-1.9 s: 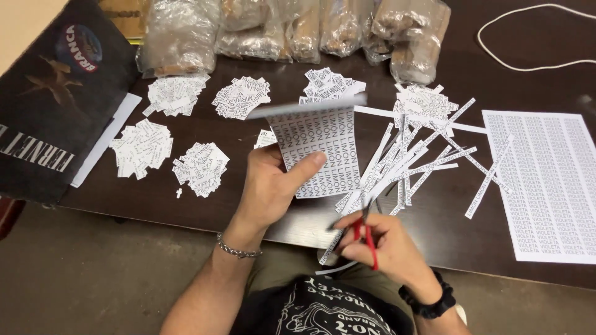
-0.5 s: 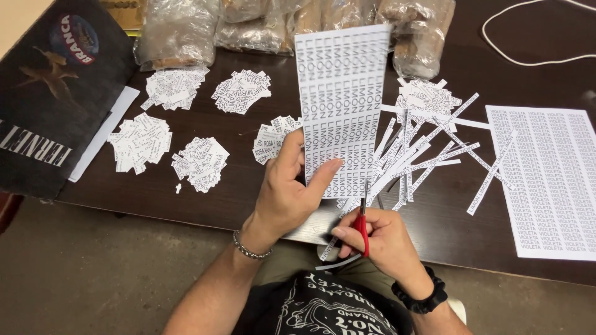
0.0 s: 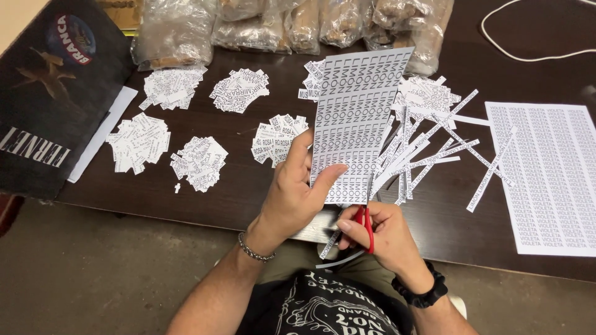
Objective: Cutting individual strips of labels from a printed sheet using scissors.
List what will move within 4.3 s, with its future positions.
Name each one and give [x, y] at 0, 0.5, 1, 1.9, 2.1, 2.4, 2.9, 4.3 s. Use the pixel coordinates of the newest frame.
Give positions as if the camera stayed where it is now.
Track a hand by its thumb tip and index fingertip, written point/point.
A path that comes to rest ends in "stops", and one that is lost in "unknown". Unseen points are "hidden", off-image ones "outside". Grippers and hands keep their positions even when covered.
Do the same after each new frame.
LIMON label sheet: [354, 128] [356, 133] [358, 147] [344, 176] [343, 178] [340, 178] [342, 190] [340, 221]
left hand: [340, 171]/[319, 138] [343, 176]/[326, 145] [346, 186]/[330, 154] [340, 174]/[331, 193] [333, 176]/[325, 196] [335, 177]/[329, 194] [339, 190]/[330, 205] [339, 190]/[330, 206]

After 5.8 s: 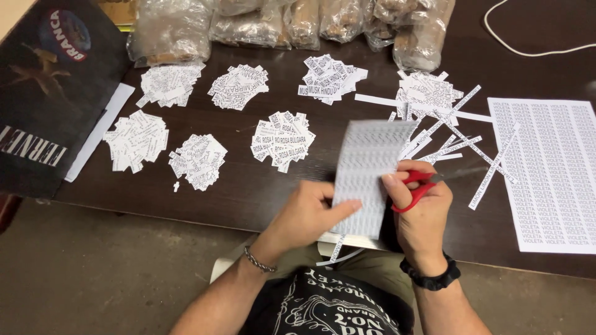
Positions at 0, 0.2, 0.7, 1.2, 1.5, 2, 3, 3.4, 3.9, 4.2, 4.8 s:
LIMON label sheet: [367, 177] [319, 119] [332, 122] [331, 122] [333, 121] [344, 125] [355, 141] [351, 153] [351, 157] [349, 176] [354, 180]
red-handled scissors: [416, 182] [389, 199] [358, 220] [359, 217] [361, 215] [362, 216] [369, 213] [370, 210] [368, 214] [372, 211] [373, 211]
left hand: [357, 204]/[349, 209] [335, 155]/[331, 163] [336, 159]/[299, 179] [336, 157]/[298, 178] [339, 158]/[298, 177] [343, 164]/[313, 149] [347, 177]/[324, 127] [349, 187]/[339, 139] [350, 185]/[332, 180] [341, 167]/[324, 187] [342, 174]/[318, 196]
right hand: [383, 175]/[393, 167] [360, 211]/[356, 193] [330, 235]/[329, 223] [332, 232]/[332, 224] [331, 226]/[337, 232] [333, 224]/[336, 231] [338, 221]/[339, 226] [340, 223]/[342, 225] [339, 227]/[340, 225] [332, 230]/[338, 217] [334, 227]/[341, 216]

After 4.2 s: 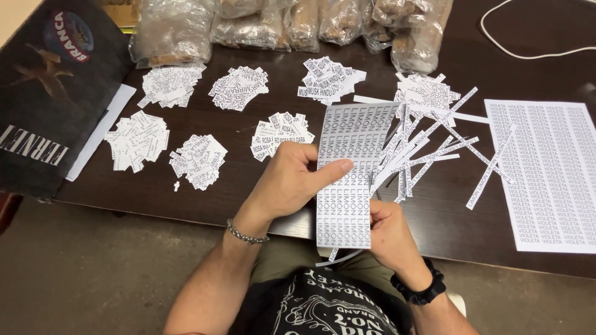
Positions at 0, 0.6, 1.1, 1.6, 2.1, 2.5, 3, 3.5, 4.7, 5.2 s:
LIMON label sheet: [348, 175] [353, 179] [350, 186] [350, 207] [347, 207] [346, 207] [347, 220] [343, 181] [337, 120] [340, 123]
red-handled scissors: [372, 210] [372, 211] [372, 212] [375, 213] [373, 210] [372, 210] [376, 206] [403, 182] [362, 221] [364, 219]
left hand: [340, 166]/[324, 186] [341, 173]/[318, 195] [340, 183]/[323, 198] [342, 168]/[322, 191] [342, 175]/[330, 194] [343, 181]/[331, 196] [348, 167]/[338, 184] [339, 150]/[330, 171] [339, 158]/[292, 171] [341, 159]/[294, 171]
right hand: [332, 229]/[337, 217] [333, 227]/[341, 216] [341, 224]/[348, 218] [333, 224]/[343, 218] [335, 220]/[344, 215] [339, 219]/[344, 211] [335, 211]/[346, 208] [370, 186]/[370, 170] [336, 234]/[333, 218] [336, 231]/[336, 229]

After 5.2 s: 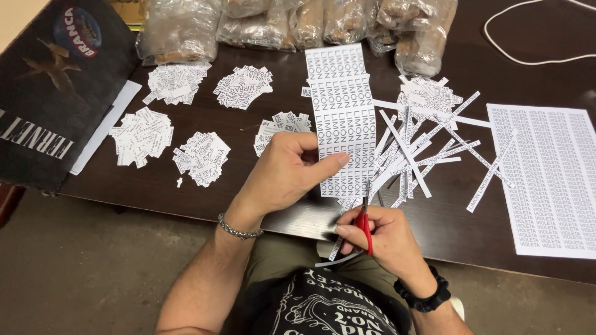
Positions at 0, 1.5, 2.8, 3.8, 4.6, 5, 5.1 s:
LIMON label sheet: [344, 121] [358, 135] [360, 168] [352, 180] [350, 196] [350, 206] [350, 204]
red-handled scissors: [365, 218] [370, 212] [376, 214] [370, 213] stops
left hand: [344, 157]/[297, 168] [353, 175]/[347, 125] [350, 171]/[335, 188] [347, 168]/[333, 183] [348, 172]/[331, 193] [348, 183]/[335, 198] [353, 183]/[340, 195]
right hand: [337, 229]/[337, 227] [340, 219]/[343, 227] [338, 228]/[343, 218] [335, 223]/[340, 213] [333, 222]/[341, 214] [336, 216]/[347, 218] [335, 219]/[346, 220]

